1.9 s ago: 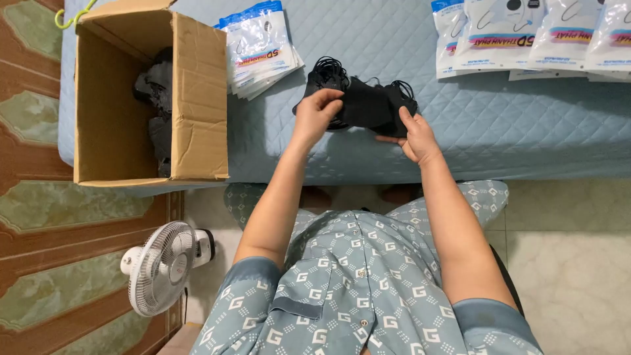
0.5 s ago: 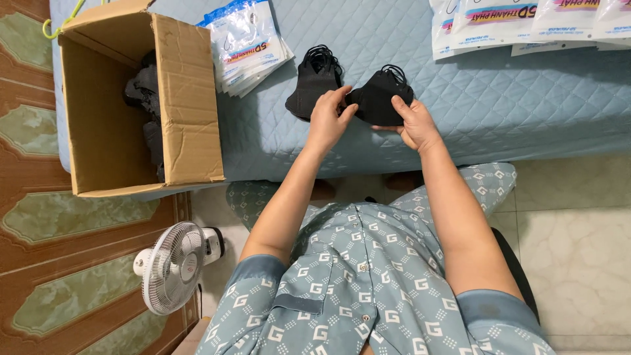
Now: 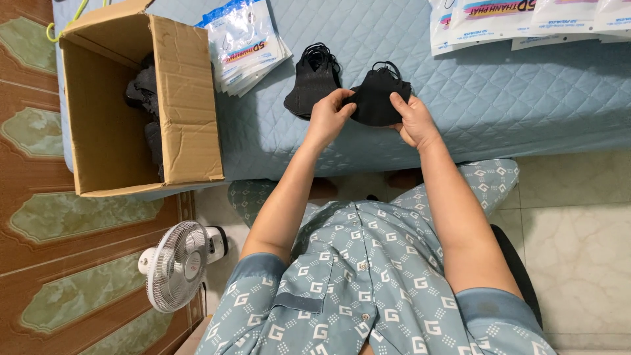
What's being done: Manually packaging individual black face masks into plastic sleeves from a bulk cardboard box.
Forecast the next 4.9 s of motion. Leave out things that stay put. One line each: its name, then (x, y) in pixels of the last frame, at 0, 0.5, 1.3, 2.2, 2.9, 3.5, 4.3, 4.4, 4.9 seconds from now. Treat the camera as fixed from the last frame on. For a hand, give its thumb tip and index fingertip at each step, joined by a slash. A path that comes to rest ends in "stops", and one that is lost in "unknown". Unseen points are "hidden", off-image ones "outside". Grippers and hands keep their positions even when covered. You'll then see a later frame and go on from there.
stack of black face masks: (314, 84) (314, 84) (314, 84) (314, 84) (314, 84) (300, 97) (296, 106) (302, 109) (275, 101)
black face mask: (377, 100) (318, 67) (300, 84) (300, 84) hidden hidden hidden hidden hidden
black face mask: hidden (375, 99) (377, 100) (360, 95) (312, 97) hidden hidden hidden hidden
black face mask: hidden hidden hidden (394, 103) (358, 87) (321, 94) hidden hidden hidden
left hand: (353, 107)/(353, 95) (293, 82)/(294, 68) (299, 101)/(287, 83) (332, 92)/(334, 82) (290, 105)/(290, 96) (307, 100)/(294, 91) (307, 107)/(305, 99) (314, 102)/(301, 87) (307, 103)/(293, 93)
right hand: (393, 93)/(388, 92) (398, 90)/(383, 92) (397, 92)/(389, 92) (395, 89)/(383, 90) (373, 79)/(372, 76) (330, 106)/(347, 86) (322, 102)/(331, 94) (328, 88)/(332, 84) (338, 99)/(363, 89)

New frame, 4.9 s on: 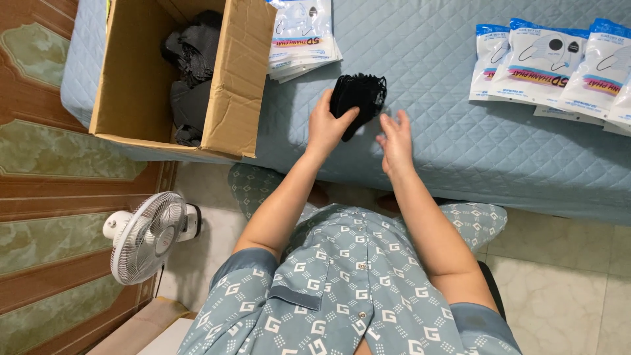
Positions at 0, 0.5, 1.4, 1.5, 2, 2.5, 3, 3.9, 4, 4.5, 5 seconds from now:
stack of black face masks: (357, 102) (376, 119) (329, 120) (315, 113) (302, 105) (308, 108) (348, 144) (349, 141) (349, 139) (359, 152) (355, 158)
white and blue plastic sleeve: (301, 31) (301, 31) (301, 31) (301, 31) (301, 29) (375, 30) (384, 99) (397, 109) (400, 106) (403, 121) (394, 123)
left hand: (358, 109)/(345, 96) (383, 124)/(369, 105) (342, 123)/(337, 117) (328, 117)/(321, 114) (318, 114)/(311, 108) (321, 113)/(313, 101) (360, 142)/(358, 121) (364, 134)/(355, 114) (355, 134)/(359, 118) (364, 146)/(366, 124) (371, 141)/(364, 130)
right hand: (382, 114)/(402, 111) (407, 104)/(388, 108) (353, 84)/(347, 77) (335, 71)/(334, 63) (309, 53)/(312, 54) (388, 62)/(389, 60) (374, 127)/(379, 130) (372, 135)/(377, 139) (381, 131)/(384, 131) (385, 133)/(387, 141) (371, 144)/(376, 150)

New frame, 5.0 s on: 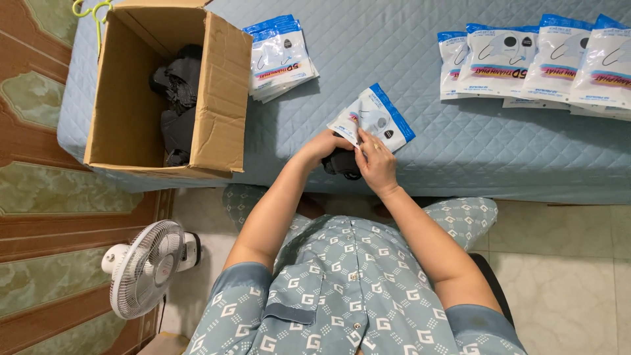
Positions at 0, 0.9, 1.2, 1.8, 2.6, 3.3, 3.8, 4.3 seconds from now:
white and blue plastic sleeve: (373, 121) (353, 121) (358, 117) (356, 123) (384, 80) (397, 61) stops
left hand: (357, 143)/(349, 134) (352, 143)/(346, 146) (349, 144)/(354, 145) (319, 162)/(327, 154) (370, 95)/(349, 66) (362, 159)/(358, 132) (259, 155)/(268, 138) (164, 107)/(170, 102)
right hand: (355, 145)/(360, 150) (354, 149)/(360, 147) (350, 150)/(356, 148) (367, 159)/(358, 148) (389, 137)/(392, 117) (389, 132)/(396, 113) (326, 129)/(337, 103) (318, 128)/(326, 103)

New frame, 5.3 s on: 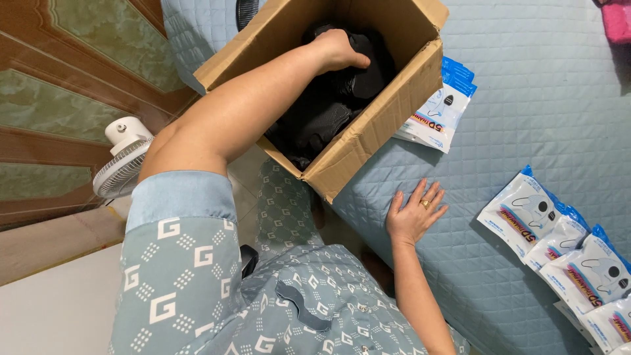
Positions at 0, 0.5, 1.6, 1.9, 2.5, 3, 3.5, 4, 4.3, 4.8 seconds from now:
white and blue plastic sleeve: (521, 211) (521, 211) (521, 211) (521, 211) (521, 211) (521, 211) (505, 213) (606, 291) (596, 288) (583, 298)
stack of black face masks: (357, 65) (365, 38) (429, 291) (421, 293) (375, 299) (473, 241) (426, 211) stops
left hand: (364, 64)/(344, 60) (363, 21)/(361, 3) (399, 263)/(414, 241) (380, 282)/(400, 218) (377, 301)/(408, 268) (451, 237)/(479, 247) (407, 216)/(443, 232) (404, 222)/(434, 222) (404, 220)/(434, 221) (409, 221)/(435, 219)
right hand: (399, 194)/(424, 181) (400, 193)/(426, 180) (411, 280)/(438, 264) (405, 294)/(418, 277) (375, 295)/(386, 275) (489, 254)/(470, 243) (494, 216)/(495, 215) (590, 307)/(590, 303) (573, 304)/(565, 296) (557, 321)/(555, 312)

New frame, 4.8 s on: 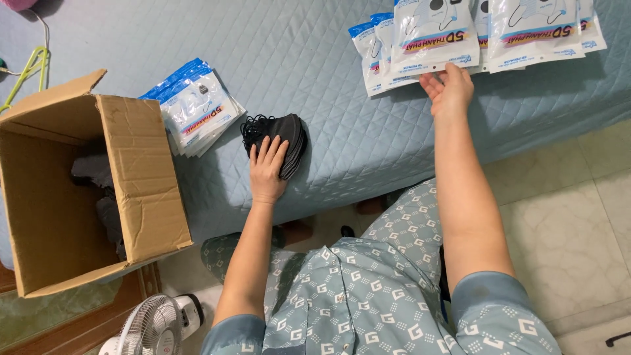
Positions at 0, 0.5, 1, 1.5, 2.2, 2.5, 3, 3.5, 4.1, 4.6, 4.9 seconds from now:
white and blue plastic sleeve: (434, 33) (420, 40) stops
stack of black face masks: (281, 142) (281, 142) (281, 140) (319, 151) (297, 180) (282, 170) (323, 160) (329, 156) (335, 131) (335, 128) (331, 134)
black face mask: hidden hidden hidden hidden hidden hidden hidden hidden hidden (326, 127) (303, 122)
left hand: (285, 162)/(286, 140) (276, 160)/(287, 139) (284, 149)/(272, 132) (304, 159)/(287, 138) (294, 185)/(288, 165) (280, 176)/(267, 156) (327, 181)/(326, 171) (326, 192)/(327, 177) (312, 149)/(294, 129) (316, 135)/(311, 131) (287, 124)/(287, 120)
right hand: (449, 65)/(447, 61) (443, 79)/(445, 82) (333, 156)/(338, 124) (326, 153)/(330, 132) (318, 197)/(308, 173) (318, 175)/(314, 156) (353, 141)/(321, 150) (351, 136)/(324, 143) (357, 105)/(323, 112) (357, 105)/(325, 115) (342, 109)/(315, 118)

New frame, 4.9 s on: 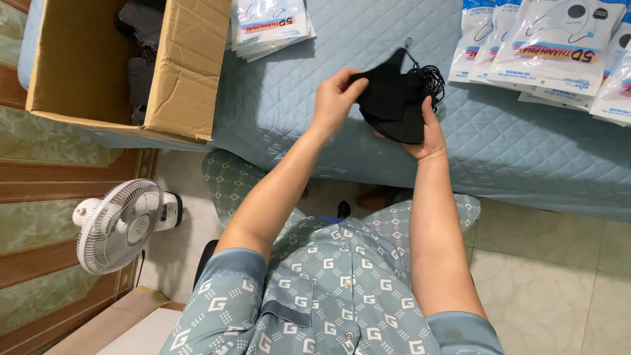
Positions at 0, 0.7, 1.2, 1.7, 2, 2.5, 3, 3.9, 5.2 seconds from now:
black face mask: (383, 87) (331, 97) (316, 97) (316, 97) (316, 97) (316, 97) (316, 97) (316, 97) hidden
black face mask: hidden hidden hidden hidden hidden hidden (405, 111) (376, 72) (331, 91)
left hand: (365, 81)/(366, 77) (340, 93)/(332, 64) (363, 97)/(355, 72) (382, 109)/(377, 85) (381, 113)/(371, 93) (379, 110)/(382, 94) (392, 126)/(397, 105) (355, 68)/(359, 67) (339, 105)/(338, 105)
right hand: (431, 92)/(397, 88) (441, 91)/(400, 92) (431, 94)/(398, 90) (427, 94)/(397, 90) (427, 97)/(399, 94) (429, 99)/(401, 94) (435, 96)/(405, 90) (420, 102)/(393, 98) (427, 99)/(398, 95)

